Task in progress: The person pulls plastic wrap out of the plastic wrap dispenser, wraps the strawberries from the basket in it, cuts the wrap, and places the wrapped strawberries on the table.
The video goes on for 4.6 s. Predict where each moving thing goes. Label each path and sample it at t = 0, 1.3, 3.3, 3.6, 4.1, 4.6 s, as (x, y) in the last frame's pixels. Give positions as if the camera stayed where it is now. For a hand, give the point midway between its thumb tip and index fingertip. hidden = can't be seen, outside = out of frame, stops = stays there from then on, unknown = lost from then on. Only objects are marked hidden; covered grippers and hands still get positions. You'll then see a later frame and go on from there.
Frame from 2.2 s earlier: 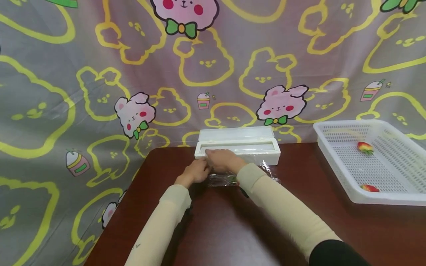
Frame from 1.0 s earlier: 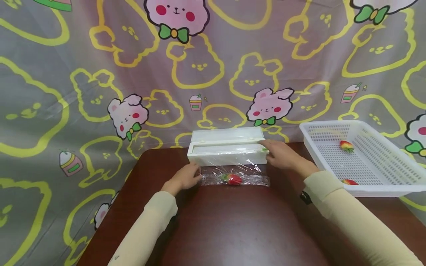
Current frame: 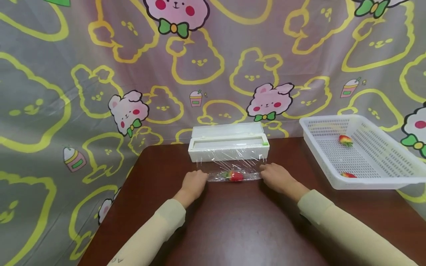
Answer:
red strawberry: (236, 177) (240, 194) (240, 189) (240, 188) (239, 190) (241, 184)
clear plastic wrap sheet: (234, 172) (239, 189) (238, 187) (237, 186) stops
left hand: (202, 181) (201, 194) (201, 199) (220, 199) (211, 192) (209, 182)
right hand: (265, 179) (278, 194) (277, 183) (264, 189) (271, 191) (270, 182)

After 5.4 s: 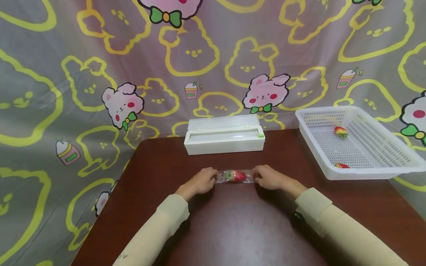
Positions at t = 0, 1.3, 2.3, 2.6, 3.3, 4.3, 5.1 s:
clear plastic wrap sheet: (234, 177) (226, 174) (229, 172) (230, 173) (232, 176) stops
left hand: (216, 179) (215, 172) (231, 172) (232, 169) (235, 174) (230, 177) (234, 178)
right hand: (254, 179) (237, 177) (234, 176) (233, 176) (235, 179) (241, 175) (238, 176)

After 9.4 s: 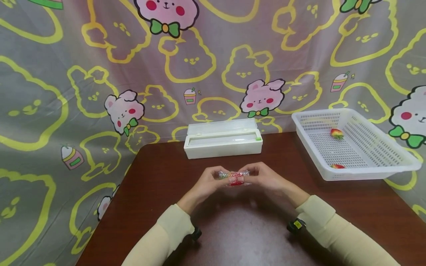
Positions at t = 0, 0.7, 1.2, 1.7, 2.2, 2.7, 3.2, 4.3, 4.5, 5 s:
red strawberry: (234, 179) (245, 175) (278, 165) (285, 164) (284, 161) (280, 159) (276, 159) hidden hidden hidden
clear plastic wrap sheet: (234, 177) (244, 174) (279, 164) (288, 161) (284, 160) (278, 158) (272, 158) hidden hidden hidden
green cutter slider: (258, 138) (258, 138) (262, 141) (262, 139) (236, 142) (190, 145) hidden hidden hidden hidden
left hand: (233, 178) (244, 173) (262, 150) (263, 147) (240, 148) (195, 151) (194, 150) (205, 142) stops
right hand: (238, 178) (247, 178) (279, 170) (288, 168) (290, 165) (288, 163) (279, 156) (246, 138) stops

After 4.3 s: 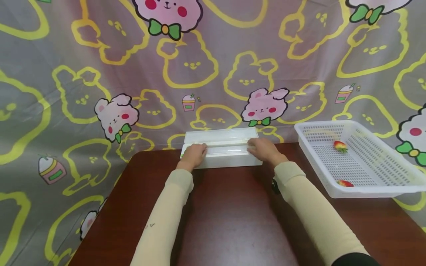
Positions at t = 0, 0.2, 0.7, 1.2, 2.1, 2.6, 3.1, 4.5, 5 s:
clear plastic wrap sheet: hidden hidden hidden hidden (225, 152) (226, 154) (228, 165) (228, 209) (227, 213)
left hand: (204, 152) (203, 152) (201, 149) (196, 148) (194, 152) (190, 157) (184, 178) (189, 256) (189, 264)
right hand: (248, 147) (250, 148) (250, 145) (255, 145) (259, 149) (265, 152) (272, 169) (277, 250) (274, 265)

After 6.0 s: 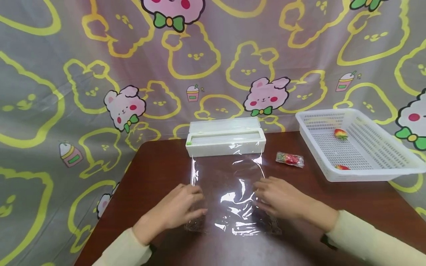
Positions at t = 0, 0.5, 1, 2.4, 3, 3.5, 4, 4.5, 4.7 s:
red strawberry: (340, 134) (340, 134) (340, 134) (340, 134) (340, 134) hidden hidden hidden (329, 114)
left hand: (205, 208) (224, 173) (209, 173) (224, 189) (224, 190) unknown
right hand: (253, 204) (221, 175) (243, 169) (252, 167) (325, 101) unknown

